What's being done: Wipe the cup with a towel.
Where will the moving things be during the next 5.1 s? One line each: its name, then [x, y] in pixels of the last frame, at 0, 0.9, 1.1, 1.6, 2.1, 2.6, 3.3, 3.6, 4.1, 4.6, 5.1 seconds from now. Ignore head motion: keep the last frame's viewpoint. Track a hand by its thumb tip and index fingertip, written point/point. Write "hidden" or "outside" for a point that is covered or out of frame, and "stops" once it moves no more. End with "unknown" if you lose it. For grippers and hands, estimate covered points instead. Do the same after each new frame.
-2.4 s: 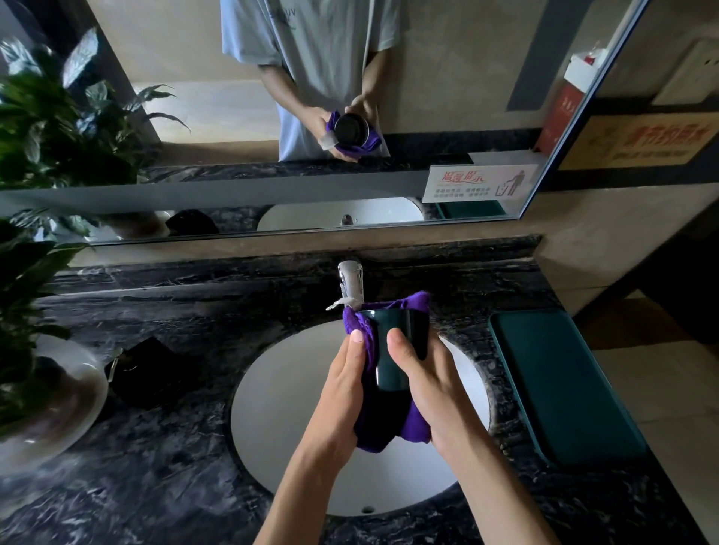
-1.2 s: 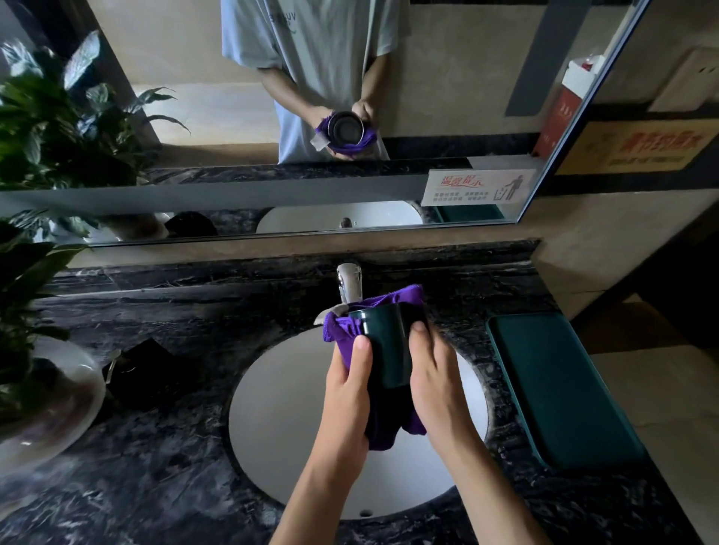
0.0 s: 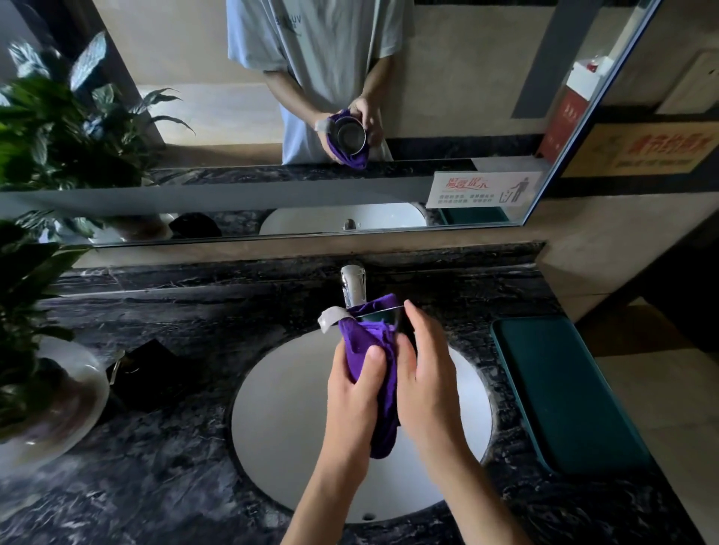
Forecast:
dark green cup: [385, 335] [384, 348] [386, 339] [379, 341] [393, 362] [424, 375] [416, 374] [402, 362] [414, 383] [399, 359] [411, 360]
purple towel: [376, 371] [366, 384] [381, 384] [357, 375] [350, 363] [381, 363] [390, 407] [381, 405] [396, 435] [370, 392] [377, 379]
left hand: [379, 342]/[387, 336] [350, 323]/[372, 321] [391, 338]/[386, 324] [336, 329]/[373, 331] [319, 322]/[349, 317] [436, 386]/[411, 393] [419, 390]/[414, 399] [389, 368]/[389, 382] [417, 427]/[413, 407] [354, 337]/[379, 335] [361, 330]/[372, 329]
right hand: [397, 333]/[410, 299] [416, 338]/[400, 326] [407, 330]/[395, 316] [376, 360]/[381, 321] [391, 366]/[393, 338] [426, 326]/[403, 358] [417, 328]/[403, 358] [410, 350]/[403, 326] [418, 346]/[416, 366] [422, 336]/[402, 333] [433, 335]/[420, 329]

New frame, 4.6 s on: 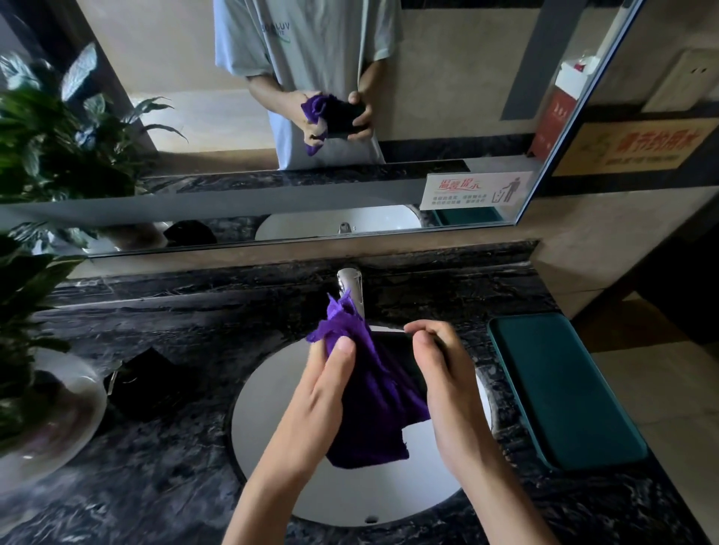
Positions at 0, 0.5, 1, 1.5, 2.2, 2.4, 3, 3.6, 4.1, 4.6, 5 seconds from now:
dark green cup: [397, 360] [408, 361] [415, 366] [416, 375] [400, 368] [401, 370] [404, 369] [407, 372] [407, 382] [401, 377] [394, 380]
purple towel: [368, 393] [376, 381] [392, 393] [394, 401] [376, 403] [374, 398] [382, 395] [386, 394] [387, 402] [382, 396] [373, 403]
left hand: [352, 339]/[376, 336] [358, 332]/[369, 331] [433, 405]/[415, 387] [438, 419]/[411, 401] [418, 413]/[417, 410] [412, 407]/[384, 403] [414, 408]/[402, 404] [412, 409]/[426, 417] [410, 417]/[419, 410] [403, 409]/[413, 410] [406, 412]/[397, 417]
right hand: [418, 337]/[399, 334] [430, 336]/[417, 329] [439, 325]/[418, 340] [427, 334]/[417, 358] [412, 336]/[394, 345] [413, 349]/[400, 348] [418, 337]/[405, 354] [419, 336]/[404, 370] [406, 343]/[403, 371] [405, 345]/[394, 375] [401, 346]/[392, 362]

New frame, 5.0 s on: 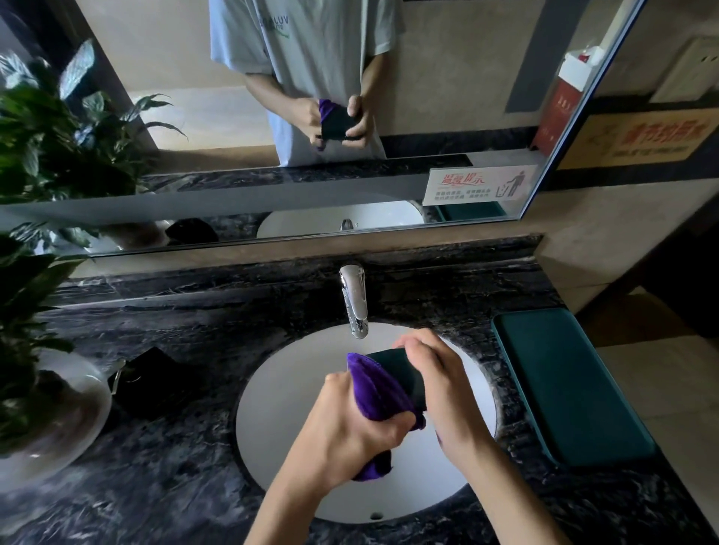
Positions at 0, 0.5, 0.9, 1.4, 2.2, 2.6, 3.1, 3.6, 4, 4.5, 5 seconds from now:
dark green cup: [399, 378] [406, 379] [398, 373] [396, 366] [394, 365] [397, 361] [413, 350] [406, 341] [406, 349] [385, 358] [400, 348]
purple towel: [377, 401] [384, 400] [372, 395] [373, 391] [367, 373] [363, 388] [349, 367] [358, 366] [371, 380] [357, 390] [366, 334]
left hand: [411, 410]/[402, 415] [412, 406]/[417, 412] [404, 410]/[401, 411] [408, 405]/[407, 414] [395, 359]/[366, 365] [349, 355]/[368, 357] [347, 376]/[358, 336] [358, 383]/[355, 355] [348, 380]/[370, 359] [340, 331]/[381, 358] [381, 338]/[382, 313]
right hand: [406, 344]/[396, 359] [411, 337]/[404, 370] [407, 340]/[404, 360] [410, 340]/[402, 357] [413, 345]/[398, 350] [422, 348]/[414, 325] [437, 340]/[430, 326] [432, 326]/[423, 337] [423, 337]/[420, 344] [387, 362]/[387, 335] [397, 350]/[418, 308]

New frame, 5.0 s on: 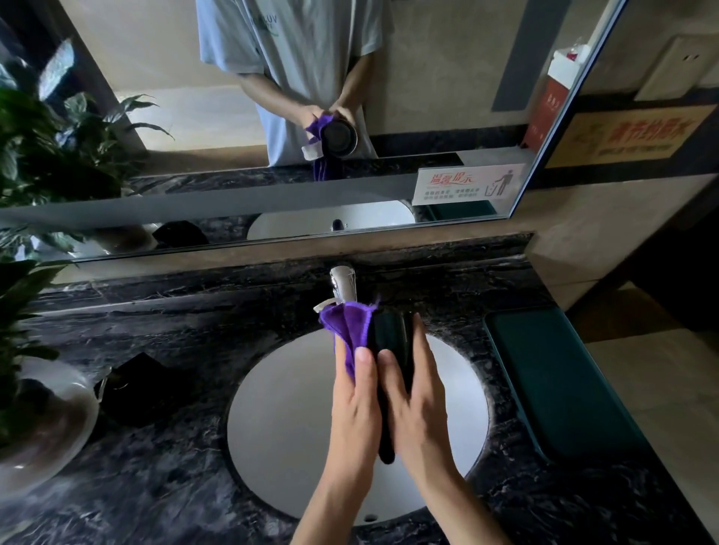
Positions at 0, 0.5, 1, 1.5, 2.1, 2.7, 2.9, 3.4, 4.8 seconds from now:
dark green cup: [389, 351] [387, 351] [370, 362] [359, 368] [361, 363] [351, 366] [356, 364] [356, 346] [401, 446]
purple towel: [355, 337] [350, 344] [381, 426] [405, 414] [399, 406] [393, 411] [397, 401] [406, 350] [482, 461]
left hand: [370, 341]/[371, 315] [369, 350]/[369, 313] [389, 358]/[382, 349] [377, 394]/[387, 360] [381, 381]/[328, 308] [380, 380]/[332, 310] [379, 374]/[338, 312] [386, 372]/[344, 330] [411, 436]/[388, 414]
right hand: [386, 353]/[407, 310] [383, 351]/[400, 313] [412, 343]/[397, 323] [442, 364]/[378, 378] [414, 350]/[367, 352] [411, 348]/[362, 358] [406, 347]/[378, 343] [390, 345]/[373, 352] [510, 430]/[481, 422]

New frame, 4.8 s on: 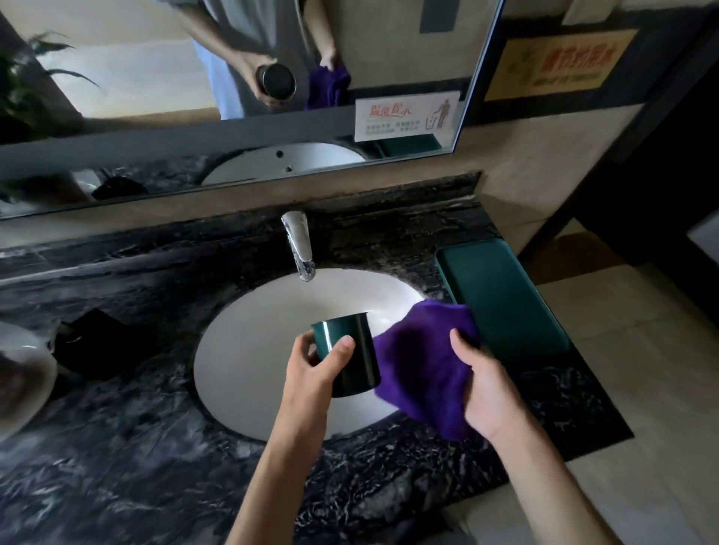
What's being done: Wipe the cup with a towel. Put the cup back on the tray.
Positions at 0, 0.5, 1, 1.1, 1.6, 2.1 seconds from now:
dark green cup: [347, 354] [347, 381] [382, 397] [388, 396] [442, 361] [497, 311]
purple towel: [425, 365] [432, 421] [436, 436] [437, 435] [449, 454] [449, 454]
left hand: [352, 340]/[337, 332] [347, 367]/[339, 364] [404, 400]/[379, 370] [413, 406]/[381, 370] [473, 391]/[435, 347] [479, 375]/[424, 333]
right hand: [444, 332]/[422, 332] [432, 482]/[412, 436] [420, 458]/[415, 417] [418, 457]/[415, 419] [436, 392]/[447, 340] [484, 329]/[504, 297]

